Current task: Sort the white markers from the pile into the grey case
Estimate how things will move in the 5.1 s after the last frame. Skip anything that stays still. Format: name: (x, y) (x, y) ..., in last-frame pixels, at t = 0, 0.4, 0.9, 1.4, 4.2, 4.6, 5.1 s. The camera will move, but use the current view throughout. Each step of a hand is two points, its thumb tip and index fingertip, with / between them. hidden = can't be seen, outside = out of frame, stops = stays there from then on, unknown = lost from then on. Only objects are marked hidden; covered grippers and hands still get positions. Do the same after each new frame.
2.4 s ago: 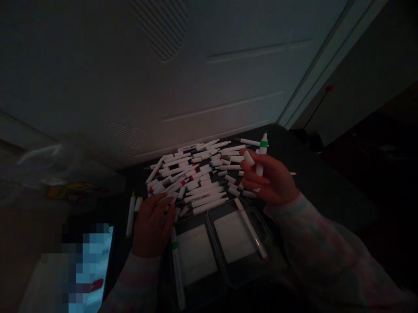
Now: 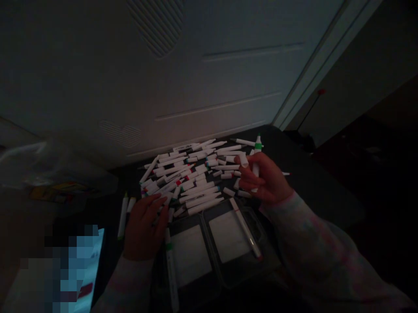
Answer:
white marker with green band: (257, 158) (244, 172) (239, 169) (245, 167) (250, 161) stops
white marker cap: (244, 161) (227, 172) hidden hidden hidden hidden hidden
left hand: (165, 209)/(167, 200) (165, 208)/(167, 200) (167, 209)/(170, 198) (174, 208)/(173, 196) unknown
right hand: (245, 159)/(244, 164) (225, 177)/(228, 174) (222, 174)/(224, 173) (233, 171)/(235, 177) (233, 161)/(239, 169) (235, 160)/(240, 168) (238, 163)/(244, 169)

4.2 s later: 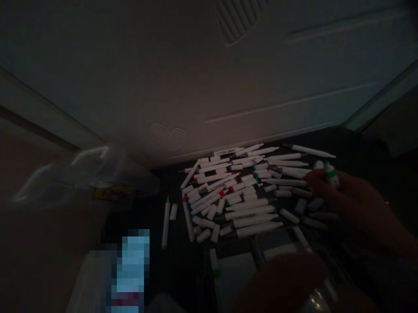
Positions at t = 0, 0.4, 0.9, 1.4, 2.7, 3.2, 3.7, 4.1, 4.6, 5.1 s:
white marker with green band: (334, 180) (337, 178) (335, 178) (339, 179) (328, 181) (322, 175) (334, 167) (340, 165) (338, 166) hidden
white cap with green end: hidden hidden hidden hidden hidden hidden hidden (337, 169) (370, 215) (227, 171)
right hand: (305, 178)/(306, 187) (309, 177)/(309, 186) (310, 179)/(312, 187) (313, 179)/(315, 190) (309, 186)/(319, 193) (304, 179)/(310, 187) (312, 165)/(316, 177) (319, 164)/(320, 175) (318, 166)/(314, 173) unknown

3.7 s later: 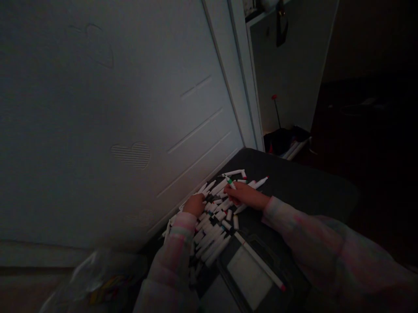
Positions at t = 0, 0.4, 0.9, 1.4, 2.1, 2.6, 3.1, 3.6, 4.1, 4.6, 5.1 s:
white marker with green band: (233, 186) (233, 184) (232, 186) (181, 215) (175, 229) (178, 230) (180, 228) (183, 241) (182, 241) (181, 236) (186, 228)
white cap with green end: hidden (202, 203) (192, 227) (133, 243) (158, 233) (151, 236) (150, 241) (147, 245) (145, 246) (142, 243) (134, 265)
left hand: (208, 200)/(206, 197) (204, 206)/(204, 199) (194, 228)/(190, 222) (134, 244)/(125, 231) (155, 234)/(153, 231) (148, 236)/(148, 234) (143, 241)/(143, 237) (138, 244)/(142, 239) (139, 246)/(137, 240) (139, 248)/(133, 238) (144, 270)/(124, 259)
right hand: (224, 191)/(228, 196) (225, 189)/(228, 195) (222, 192)/(226, 195) (164, 226)/(165, 219) (172, 238)/(171, 237) (173, 240)/(181, 244) (174, 238)/(184, 245) (174, 254)/(174, 249) (174, 254)/(174, 249) (176, 248)/(173, 240) (183, 242)/(178, 234)

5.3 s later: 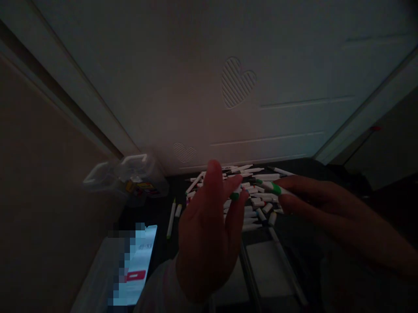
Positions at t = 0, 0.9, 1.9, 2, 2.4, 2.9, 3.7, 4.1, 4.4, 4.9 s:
white marker with green band: (285, 192) (285, 216) (273, 211) (273, 212) (275, 209) (275, 219) (274, 214) (292, 219) (299, 221) (299, 218)
white cap with green end: (236, 193) (226, 181) (241, 193) (246, 197) (255, 203) (256, 212) (268, 207) (293, 216) (309, 220) (310, 220)
left hand: (245, 204)/(237, 184) (218, 177)/(223, 155) (244, 195)/(226, 161) (249, 198)/(236, 168) (258, 210)/(254, 190) (260, 216)/(264, 202) (266, 220)/(282, 192) (279, 222)/(271, 181) (286, 215)/(260, 174) (304, 224)/(259, 176)
right hand: (280, 205)/(260, 192) (282, 221)/(262, 224) (272, 220)/(258, 222) (271, 219)/(257, 219) (275, 218)/(249, 210) (275, 225)/(243, 207) (274, 218)/(240, 203) (288, 206)/(284, 236) (313, 204)/(282, 220) (341, 216)/(288, 212)

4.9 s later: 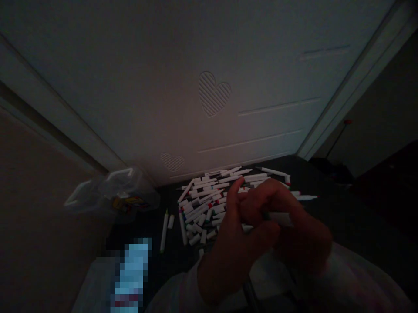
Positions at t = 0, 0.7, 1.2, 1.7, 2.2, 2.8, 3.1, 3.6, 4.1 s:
white marker with green band: (272, 218) (252, 218) (252, 217) (251, 222) (256, 233) (250, 199) (246, 201) (235, 206) (235, 201)
white cap with green end: (281, 219) (261, 220) (260, 218) (259, 224) (266, 240) (259, 196) (253, 191) (254, 190) (255, 183)
left hand: (277, 224)/(241, 180) (266, 229)/(236, 178) (262, 222)/(248, 184) (267, 230)/(244, 188) unknown
right hand: (297, 214)/(261, 214) (276, 224)/(237, 225) (262, 218)/(236, 225) (264, 228)/(242, 230) (263, 239)/(247, 236) (266, 190)/(251, 199) (260, 178)/(253, 188) (263, 185)/(253, 184) (260, 184)/(259, 172)

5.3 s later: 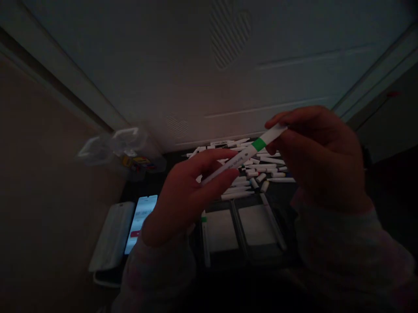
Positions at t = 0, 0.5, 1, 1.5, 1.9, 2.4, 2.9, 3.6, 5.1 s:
white marker with green band: (240, 157) (206, 205) (217, 218) (223, 199) (242, 204) (257, 216) (246, 224) (250, 246) (251, 250)
white cap with green end: (274, 133) (218, 182) (220, 191) (217, 172) (239, 183) (250, 189) (242, 201) (238, 206) (237, 206)
left hand: (235, 174)/(233, 156) (203, 230)/(205, 219) (219, 236)/(222, 228) (228, 199)/(227, 198) (246, 207)/(242, 207) (233, 204)/(237, 201) (235, 208)/(238, 207) (256, 257)/(254, 233) (249, 241)/(247, 234)
right hand: (279, 138)/(281, 125) (224, 179)/(215, 177) (224, 189)/(215, 187) (228, 201)/(209, 167) (235, 184)/(231, 178) (247, 190)/(249, 185) (240, 200)/(239, 197) (242, 196)/(239, 197) (242, 195)/(240, 197)

